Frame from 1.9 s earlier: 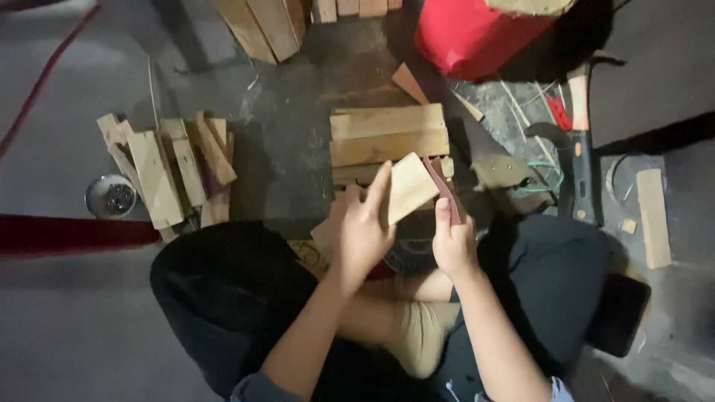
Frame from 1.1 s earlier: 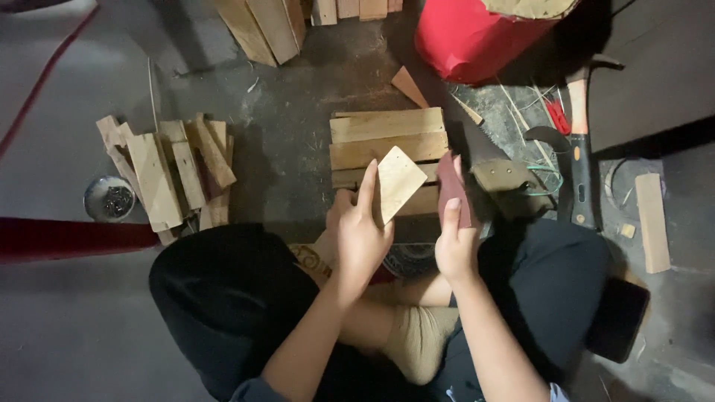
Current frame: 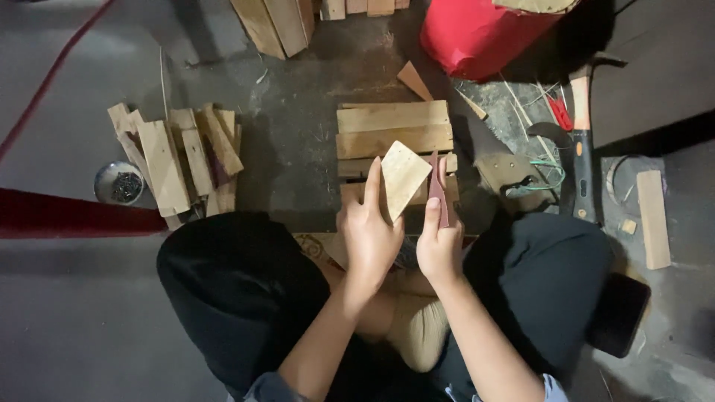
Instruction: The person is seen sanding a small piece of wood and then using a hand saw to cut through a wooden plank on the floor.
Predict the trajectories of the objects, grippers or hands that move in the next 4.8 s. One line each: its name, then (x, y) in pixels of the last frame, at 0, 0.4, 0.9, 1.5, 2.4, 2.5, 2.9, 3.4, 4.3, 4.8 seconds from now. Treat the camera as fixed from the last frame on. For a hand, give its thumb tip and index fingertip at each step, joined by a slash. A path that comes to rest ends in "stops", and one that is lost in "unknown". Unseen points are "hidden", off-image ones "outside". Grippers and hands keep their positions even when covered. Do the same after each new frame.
small pale wooden plank: (389, 198) (388, 199) (390, 201) (392, 200) (392, 203) (376, 197) (345, 175) (375, 191) stops
maroon sandpaper piece: (438, 191) (435, 196) (443, 190) (446, 189) (445, 185) (444, 201) (500, 174) (434, 179) (446, 182) (428, 193)
left hand: (396, 210)/(375, 161) (397, 214)/(374, 160) (391, 211)/(379, 160) (388, 212)/(384, 159) (383, 213)/(391, 163) (373, 207)/(374, 160) (362, 189)/(329, 169) (374, 207)/(366, 160) (368, 203)/(362, 158) (369, 201)/(363, 161)
right hand: (424, 193)/(427, 166) (415, 204)/(422, 187) (436, 193)/(435, 181) (436, 195)/(442, 170) (447, 202)/(442, 173) (445, 207)/(433, 178) (502, 174)/(501, 166) (437, 183)/(424, 154) (441, 183)/(431, 154) (425, 201)/(419, 169)

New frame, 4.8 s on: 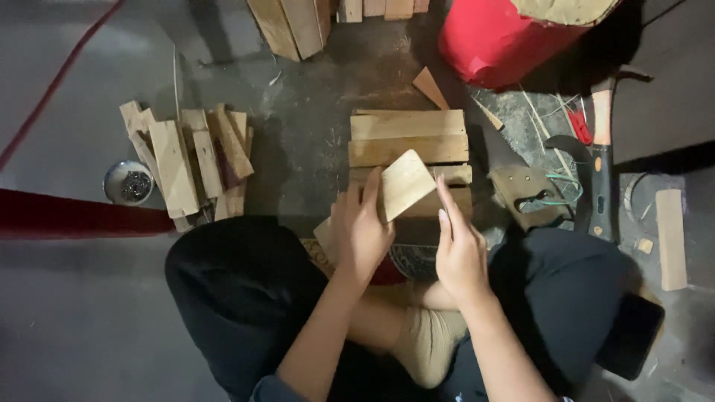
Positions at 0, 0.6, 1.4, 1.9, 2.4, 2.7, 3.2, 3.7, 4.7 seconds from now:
small pale wooden plank: (385, 200) (417, 211) (395, 211) (407, 228) (416, 238) (414, 239) (397, 226) (411, 229) (419, 234)
maroon sandpaper piece: (445, 205) (477, 196) (434, 237) (448, 188) (456, 187) (457, 193) (469, 202) (454, 191) (465, 179)
left hand: (382, 210)/(378, 169) (414, 229)/(408, 177) (391, 204)/(381, 194) (396, 219)/(398, 226) (406, 227)/(402, 231) (405, 228)/(401, 234) (389, 211)/(385, 204) (409, 221)/(391, 182) (417, 222)/(404, 182)
right hand: (442, 214)/(436, 181) (472, 197)/(476, 158) (428, 244)/(425, 210) (439, 192)/(441, 152) (450, 167)/(441, 153) (449, 185)/(446, 153) (475, 193)/(468, 185) (454, 190)/(448, 156) (465, 178)/(447, 154)

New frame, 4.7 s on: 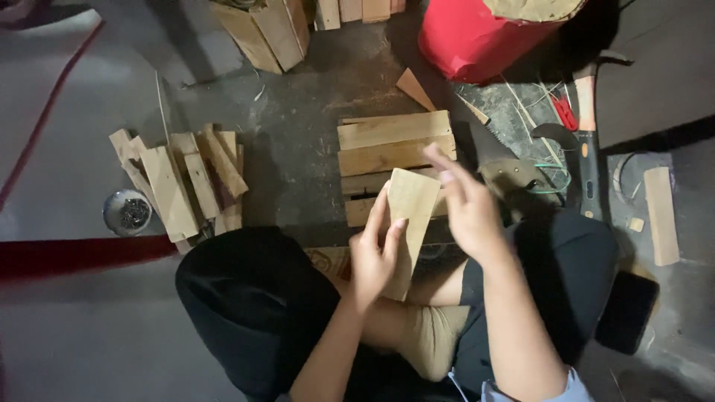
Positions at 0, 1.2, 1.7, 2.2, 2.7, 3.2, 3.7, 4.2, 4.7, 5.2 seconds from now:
small pale wooden plank: (407, 232) (399, 233) (403, 233) (392, 230) (379, 235) (371, 229) (333, 187) (328, 190) (336, 199) (337, 200)
maroon sandpaper piece: (446, 174) (443, 200) (446, 196) (444, 213) (462, 201) (469, 209) (422, 244) (419, 242) (416, 230) (417, 227)
left hand: (403, 221)/(386, 183) (396, 218)/(379, 177) (399, 223)/(384, 181) (388, 211)/(369, 171) (378, 215)/(396, 219) (365, 201)/(384, 199) (306, 163)/(332, 149) (286, 170)/(318, 153) (291, 182)/(316, 166) (293, 184)/(315, 170)
right hand: (445, 173)/(426, 151) (448, 199)/(429, 197) (439, 196)/(429, 167) (430, 201)/(428, 199) (465, 201)/(454, 189) (467, 211)/(469, 174) (420, 237)/(407, 214) (413, 240)/(403, 225) (410, 233)/(414, 203) (412, 230)/(413, 196)

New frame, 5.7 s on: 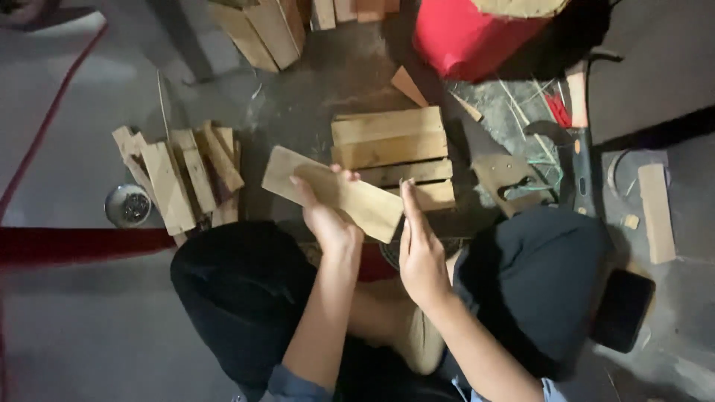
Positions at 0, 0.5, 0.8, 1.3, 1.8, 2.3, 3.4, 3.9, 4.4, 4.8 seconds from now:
small pale wooden plank: (333, 194) (311, 193) (333, 206) (315, 192) (335, 193) (332, 194) stops
maroon sandpaper piece: (407, 212) (494, 201) (466, 185) (420, 204) (408, 206) (408, 214) (411, 206) (415, 211) (410, 194) (408, 191)
left hand: (291, 174)/(320, 167) (284, 165)/(302, 161) (318, 177)/(325, 185) (259, 180)/(303, 150) (280, 190)/(322, 159) (277, 188)/(317, 160) stops
right hand: (406, 218)/(402, 179) (502, 192)/(505, 183) (493, 171)/(481, 169) (426, 199)/(428, 166) (434, 202)/(414, 166) (427, 209)/(412, 177) (410, 212)/(398, 174) (414, 217)/(402, 194) (412, 194)/(391, 180) (402, 200)/(382, 175)

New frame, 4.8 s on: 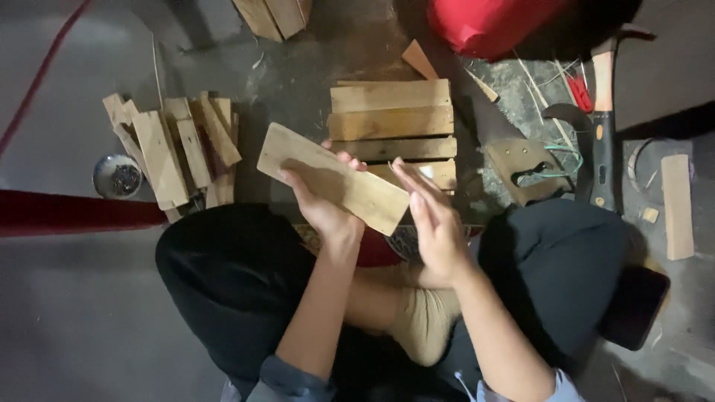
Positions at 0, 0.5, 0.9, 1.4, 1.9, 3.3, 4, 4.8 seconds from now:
small pale wooden plank: (334, 179) (333, 180) (323, 179) (325, 187) (326, 173) (366, 183) (365, 185) (352, 182)
maroon sandpaper piece: (420, 185) (425, 197) (435, 204) (408, 206) (412, 226) (447, 174) (444, 172) (446, 181)
left hand: (277, 172)/(324, 142) (276, 171)/(322, 143) (262, 172)/(309, 140) (269, 177)/(308, 147) (270, 172)/(307, 132) (382, 179)/(361, 154) (379, 175)/(369, 165) (364, 172)/(368, 173)
right hand: (413, 195)/(393, 167) (406, 214)/(398, 177) (443, 203)/(420, 176) (410, 213)/(399, 173) (425, 210)/(412, 191) (455, 176)/(457, 141) (456, 175)/(448, 143) (468, 182)/(464, 153)

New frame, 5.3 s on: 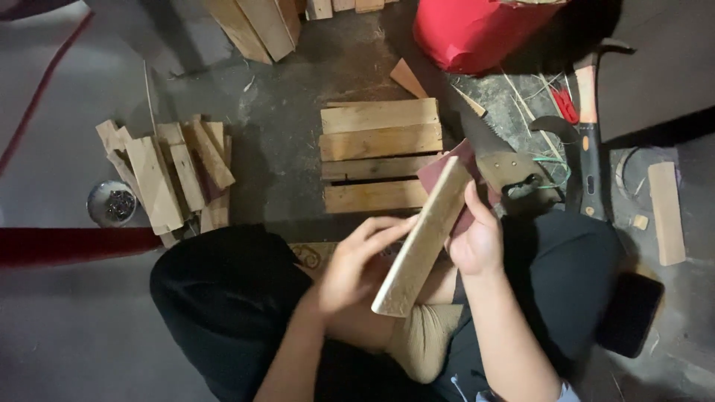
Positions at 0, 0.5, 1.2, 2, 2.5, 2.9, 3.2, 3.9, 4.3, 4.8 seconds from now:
small pale wooden plank: (422, 237) (397, 209) (389, 209) (394, 211) (362, 200) (369, 201) (372, 202) (358, 199) stops
maroon sandpaper piece: (451, 179) (447, 164) (444, 175) (448, 178) (429, 197) (434, 195) (436, 192) (474, 185) (429, 201) (437, 210)
left hand: (405, 265)/(415, 226) (406, 235)/(371, 179) (393, 236)/(365, 181) (400, 244)/(373, 178) (347, 217)/(350, 170) (351, 211)/(361, 173) (350, 220)/(365, 177) (335, 226)/(351, 169) (339, 223)/(348, 173) (344, 220)/(347, 169)
right hand: (479, 181)/(460, 172) (457, 169)/(446, 151) (446, 184)/(435, 157) (445, 193)/(436, 166) (418, 199)/(403, 177) (427, 205)/(413, 187) (431, 190)/(411, 167) (485, 187)/(454, 170) (422, 211)/(399, 177) (428, 209)/(404, 175)

